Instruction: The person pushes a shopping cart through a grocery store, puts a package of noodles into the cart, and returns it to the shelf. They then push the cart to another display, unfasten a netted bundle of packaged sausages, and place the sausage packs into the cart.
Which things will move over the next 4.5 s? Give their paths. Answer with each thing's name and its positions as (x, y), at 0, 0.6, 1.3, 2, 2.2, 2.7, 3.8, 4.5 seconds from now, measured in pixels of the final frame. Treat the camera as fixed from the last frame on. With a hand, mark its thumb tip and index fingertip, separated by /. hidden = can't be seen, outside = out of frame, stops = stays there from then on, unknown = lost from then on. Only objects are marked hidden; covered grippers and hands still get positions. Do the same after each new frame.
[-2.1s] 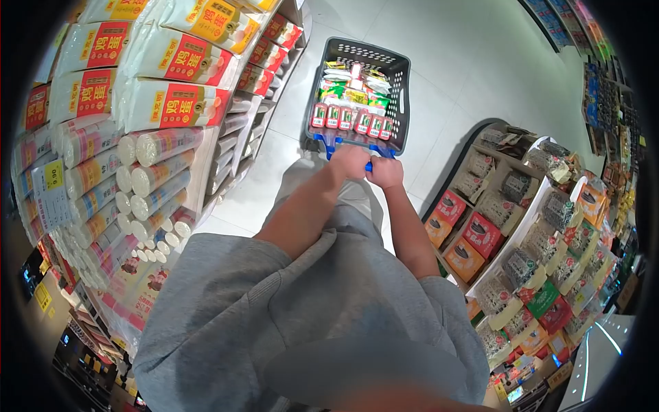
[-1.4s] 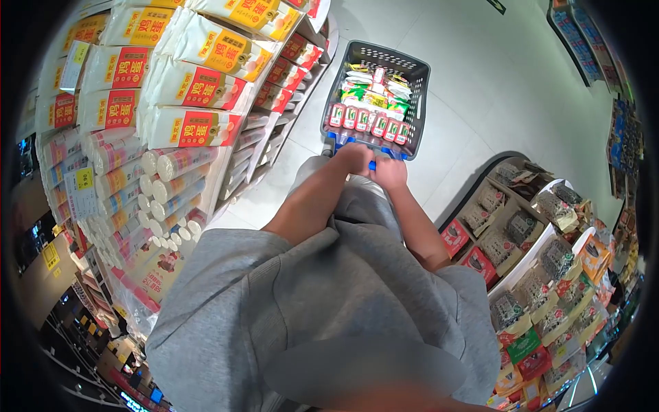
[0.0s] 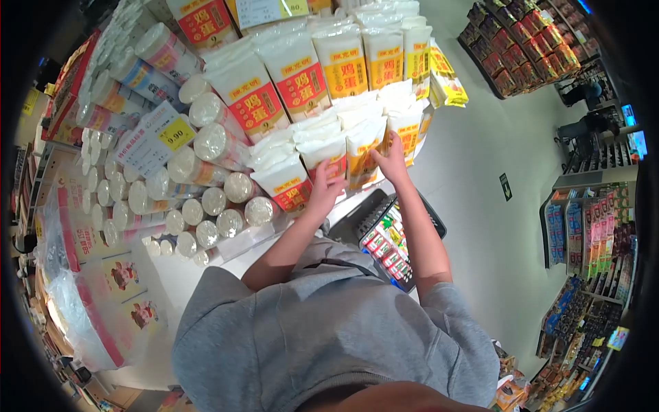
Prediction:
yellow and white noodle package: (364, 152) (365, 157) (371, 189) (419, 255) (417, 249) (400, 234) (398, 229) (396, 229)
left hand: (344, 181)/(327, 161) (349, 183)/(331, 161) (353, 291)/(430, 239) (408, 236)/(406, 227) (413, 230)/(407, 226) (395, 222)/(395, 220) (390, 226)/(399, 211) (387, 229)/(397, 213)
right hand: (373, 150)/(391, 131) (372, 156)/(379, 136) (382, 194)/(383, 183) (437, 266)/(433, 264) (433, 256)/(429, 258) (409, 245)/(406, 246) (409, 241)/(416, 232) (410, 243)/(415, 230)

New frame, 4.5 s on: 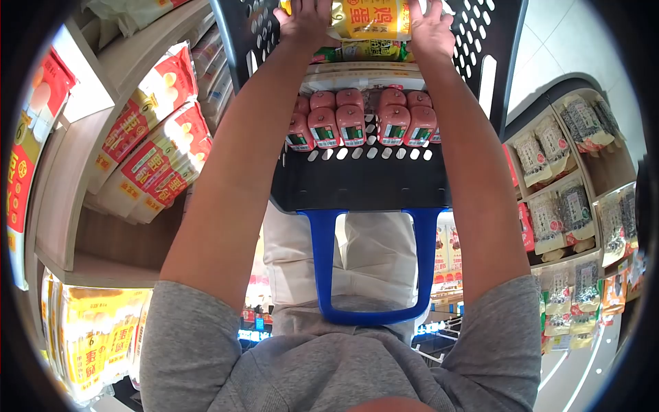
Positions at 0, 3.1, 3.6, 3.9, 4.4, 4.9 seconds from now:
yellow and white noodle package: (366, 16) hidden hidden hidden (367, 35) (356, 261)

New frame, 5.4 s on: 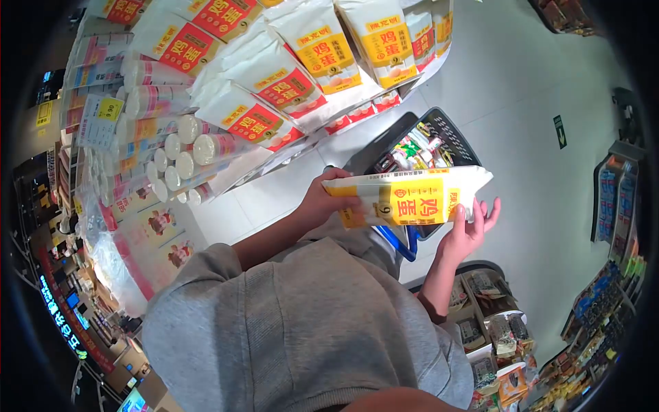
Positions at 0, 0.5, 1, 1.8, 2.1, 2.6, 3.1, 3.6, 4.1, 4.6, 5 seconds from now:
black shopping cart with blue handle: (420, 163) (420, 163) (420, 163) (420, 163) (420, 163) (420, 163) (423, 171) (423, 173) (424, 171) (413, 172) (403, 181)
yellow and white noodle package: (407, 198) (327, 171) (313, 159) (335, 64) stops
left hand: (356, 201)/(352, 183) (252, 202)/(252, 174) (249, 176)/(257, 132) (308, 70)/(301, 49) (305, 72)/(302, 47) (311, 108)/(309, 78) (357, 191)/(364, 166) (362, 238)/(378, 231) (378, 225)/(387, 217) (374, 244)/(379, 233) (370, 261)/(375, 251)
right hand: (456, 206)/(479, 197) (308, 185)/(338, 161) (277, 171)/(295, 138) (337, 57)/(345, 46) (336, 49)/(344, 42) (338, 117)/(363, 97) (379, 248)/(401, 239) (387, 242)/(403, 234) (391, 244)/(399, 234) (388, 258)/(397, 247) (389, 274)/(394, 263)

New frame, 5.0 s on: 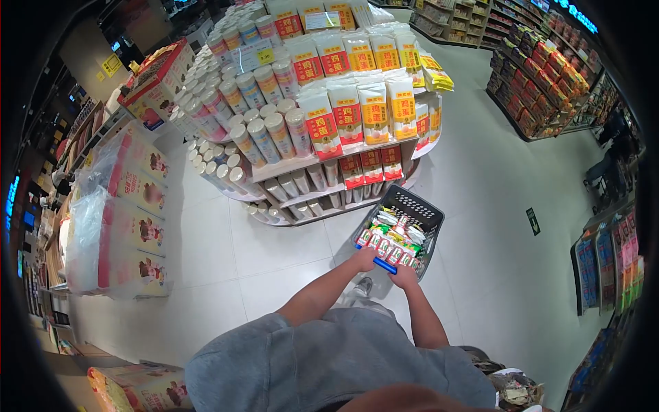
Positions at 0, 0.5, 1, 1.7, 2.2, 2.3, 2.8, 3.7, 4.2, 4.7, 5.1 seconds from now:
black shopping cart with blue handle: (397, 233) (382, 254) (376, 276) (366, 284) (343, 279) (338, 279) (310, 277) (255, 265) (223, 251) (202, 236) (190, 226)
left hand: (371, 265)/(376, 258) (374, 301)/(375, 288) (402, 334)/(397, 332) (418, 323)/(414, 322) (396, 301)/(391, 300) (391, 299)/(386, 297) (355, 287)/(354, 288) (270, 277)/(269, 275) (227, 263)/(226, 263) (196, 247)/(197, 244) (180, 235)/(180, 230)
right hand: (389, 275)/(393, 269) (395, 306)/(396, 301) (414, 327)/(415, 320) (425, 310)/(424, 304) (396, 296)/(394, 294) (391, 293)/(389, 290) (357, 282)/(355, 278) (274, 272)/(271, 269) (228, 257)/(228, 255) (198, 242)/(198, 240) (184, 232)/(183, 229)

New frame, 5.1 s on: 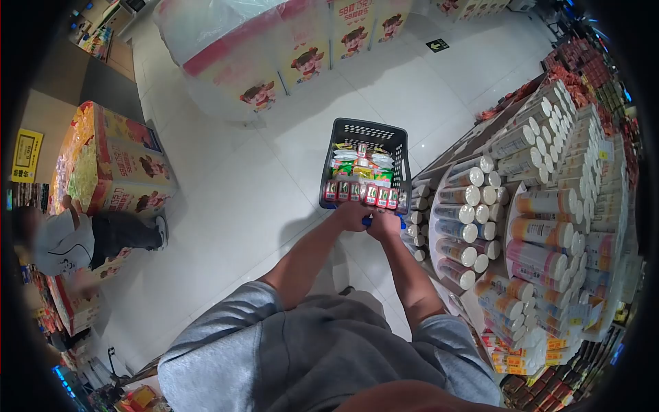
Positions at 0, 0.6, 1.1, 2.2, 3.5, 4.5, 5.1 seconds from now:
black shopping cart with blue handle: (366, 169) (378, 126) (400, 95) (434, 48) (478, 34) (500, 34) (511, 36)
left hand: (365, 225)/(370, 216) (368, 182)/(369, 177) (374, 145)/(373, 140) (411, 75)/(411, 74) (458, 43)/(458, 44) (482, 39)/(483, 41) (496, 36)/(496, 39)
right hand: (371, 224)/(372, 211) (382, 184)/(383, 184) (388, 148)/(389, 149) (421, 82)/(423, 85) (464, 51)/(466, 54) (489, 44)/(491, 47) (500, 43)/(502, 46)

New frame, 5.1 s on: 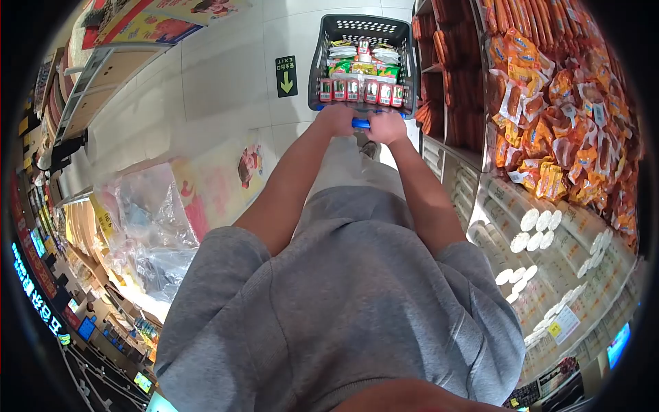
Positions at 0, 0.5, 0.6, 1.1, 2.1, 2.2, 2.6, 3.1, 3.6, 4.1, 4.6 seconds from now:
black shopping cart with blue handle: (364, 69) (363, 31) (362, 21) (364, 2) outside outside outside outside stops
left hand: (349, 128)/(352, 122) (354, 71)/(357, 68) (354, 58)/(358, 55) (354, 25)/(361, 25) outside outside outside outside (494, 8)/(522, 13) (498, 10)/(524, 14) unknown
right hand: (368, 127)/(374, 120) (373, 68)/(378, 63) (374, 57)/(378, 51) (377, 28)/(380, 24) outside outside (464, 14)/(466, 17) (503, 16)/(505, 21) (500, 5)/(511, 13) (529, 28)/(543, 40) (528, 24)/(546, 37)

